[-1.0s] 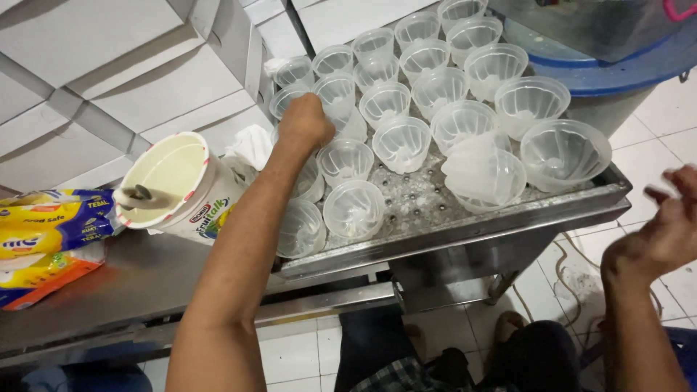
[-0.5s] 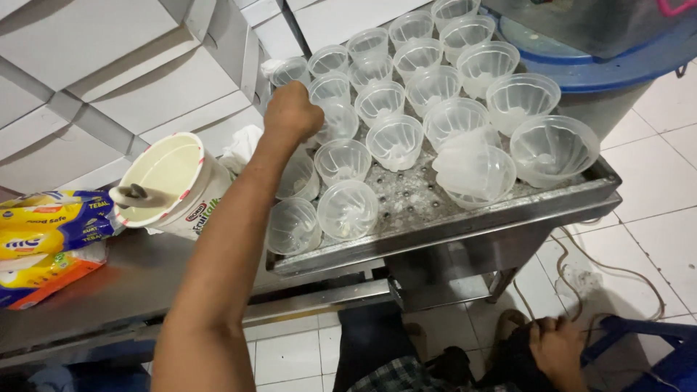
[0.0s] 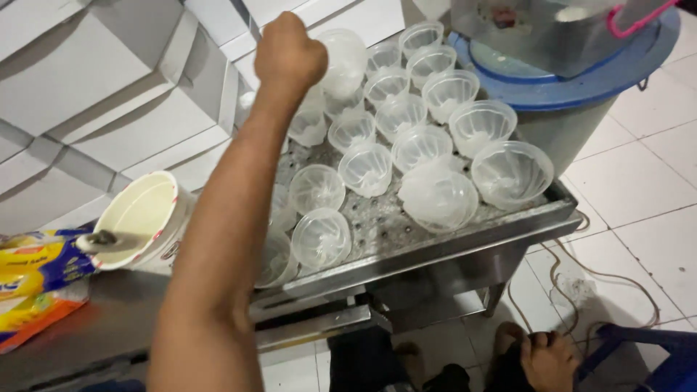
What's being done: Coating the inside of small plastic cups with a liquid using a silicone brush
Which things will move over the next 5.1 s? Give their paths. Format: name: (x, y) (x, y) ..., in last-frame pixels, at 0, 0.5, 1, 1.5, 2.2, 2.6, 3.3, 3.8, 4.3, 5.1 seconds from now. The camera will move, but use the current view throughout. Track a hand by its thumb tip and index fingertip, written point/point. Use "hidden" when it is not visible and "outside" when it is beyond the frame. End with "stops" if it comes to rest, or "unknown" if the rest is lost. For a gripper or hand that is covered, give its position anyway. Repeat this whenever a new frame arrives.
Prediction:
clear fluted plastic cup: (340, 61) (390, 84) stops
clear fluted plastic cup: (353, 131) (353, 131) (363, 126) (371, 158) (441, 82) (466, 124) (439, 121) stops
clear fluted plastic cup: (366, 169) (366, 169) (366, 169) (366, 169) (441, 92) (470, 132) (444, 127) stops
left hand: (301, 49)/(299, 41) (359, 78)/(364, 81) (365, 138)/(353, 126) (350, 143)/(365, 135) (409, 56)/(426, 50) (446, 95)/(458, 83) (280, 312)/(266, 301) (200, 298)/(186, 297) (216, 290)/(206, 287) (216, 288)/(203, 287)
right hand: (523, 339)/(537, 338) (529, 340)/(543, 341) (527, 340)/(545, 338) (529, 341)/(545, 339) (527, 340)/(545, 339) (525, 338)/(539, 336) (538, 365)/(526, 326) (336, 204)/(327, 177) (279, 140)/(254, 124) (290, 129)/(283, 128)

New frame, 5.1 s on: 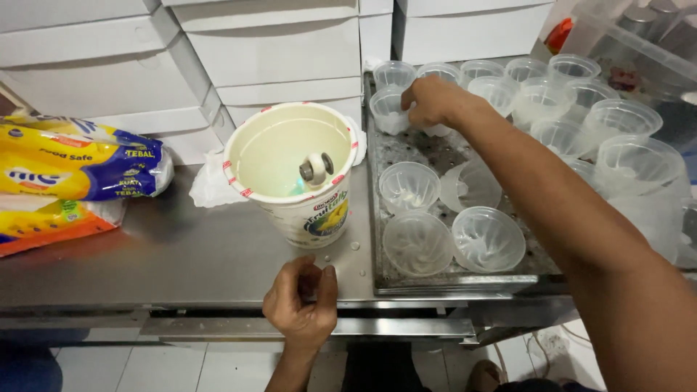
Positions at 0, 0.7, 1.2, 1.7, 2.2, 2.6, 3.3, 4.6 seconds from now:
clear fluted plastic cup: (390, 109) (424, 68) (556, 68) (611, 126) stops
clear fluted plastic cup: (436, 122) (432, 75) (555, 76) (610, 131) stops
clear fluted plastic cup: (645, 226) (645, 226) (645, 226) (645, 226) (645, 226) (645, 226) (567, 206) (506, 232)
left hand: (327, 267)/(313, 261) (346, 319)/(322, 321) (326, 275)/(308, 255) (324, 271)/(306, 254) (319, 265)/(303, 251) (316, 263)/(302, 250) (319, 260)/(306, 247) (320, 255)/(313, 245)
right hand: (422, 114)/(403, 109) (461, 77)/(463, 76) (588, 83)/(575, 72) (592, 92)/(586, 61) (560, 239)/(555, 214) (606, 218)/(597, 183) (621, 252)/(619, 227) (448, 160)/(450, 133)

